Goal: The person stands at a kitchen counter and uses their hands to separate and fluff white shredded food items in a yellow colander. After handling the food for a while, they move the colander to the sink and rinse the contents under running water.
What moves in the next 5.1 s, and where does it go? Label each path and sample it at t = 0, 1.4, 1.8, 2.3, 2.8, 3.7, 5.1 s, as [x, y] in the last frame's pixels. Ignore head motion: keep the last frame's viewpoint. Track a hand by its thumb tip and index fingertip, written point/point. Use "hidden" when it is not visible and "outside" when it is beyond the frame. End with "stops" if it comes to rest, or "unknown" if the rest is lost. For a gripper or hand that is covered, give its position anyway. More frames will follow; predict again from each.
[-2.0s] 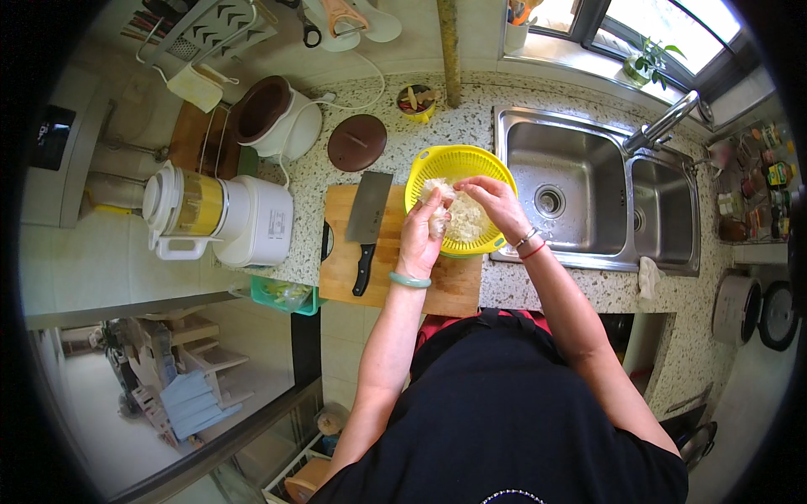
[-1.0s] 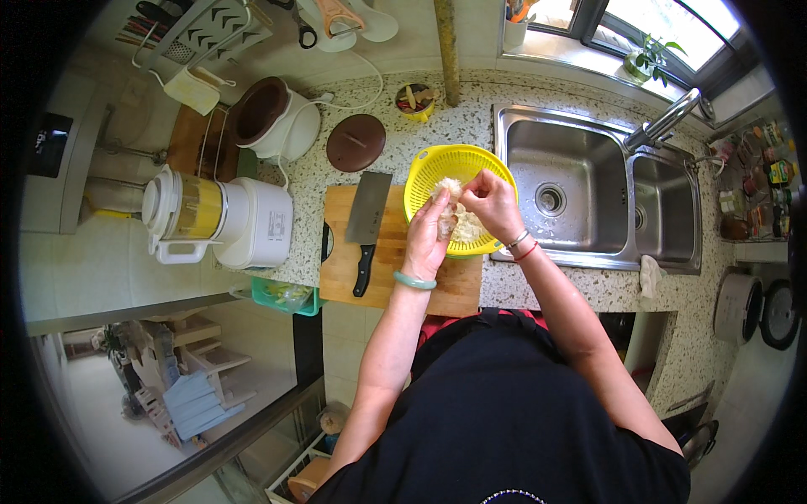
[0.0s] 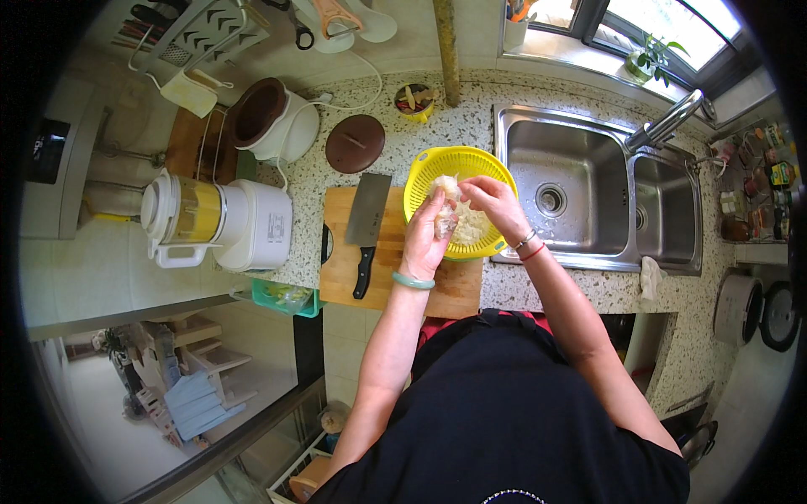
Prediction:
right hand: [463, 192]/[461, 189] [480, 179]/[473, 178] [463, 188]/[461, 190] [455, 195]/[465, 194] [459, 193]/[467, 194] [454, 193]/[460, 191] [462, 189]/[462, 189]

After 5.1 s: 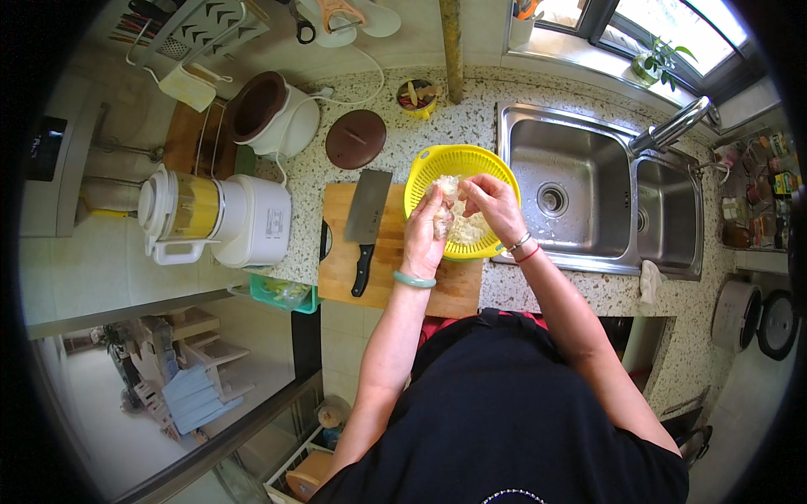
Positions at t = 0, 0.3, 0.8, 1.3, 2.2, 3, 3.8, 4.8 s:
left hand: [435, 190]/[443, 185] [440, 190]/[447, 182] [445, 194]/[450, 186] [447, 194]/[454, 189] [455, 201]/[455, 189] [461, 205]/[454, 193] [458, 207]/[454, 197] [455, 208]/[449, 198]
right hand: [463, 188]/[463, 188] [453, 195]/[461, 191] [462, 193]/[462, 194] [464, 195]/[470, 193] [471, 192]/[475, 188] [466, 195]/[469, 200] [480, 189]/[468, 190] [481, 189]/[474, 186]

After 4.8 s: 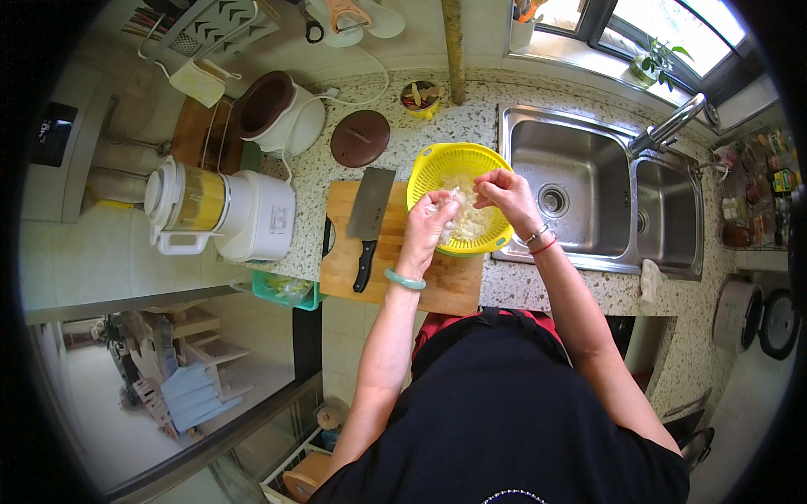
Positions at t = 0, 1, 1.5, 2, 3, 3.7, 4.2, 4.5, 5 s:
right hand: [481, 186]/[475, 183] [461, 196]/[465, 192] [465, 191]/[468, 195] [473, 191]/[468, 192] [472, 186]/[472, 184] [464, 196]/[469, 195] stops

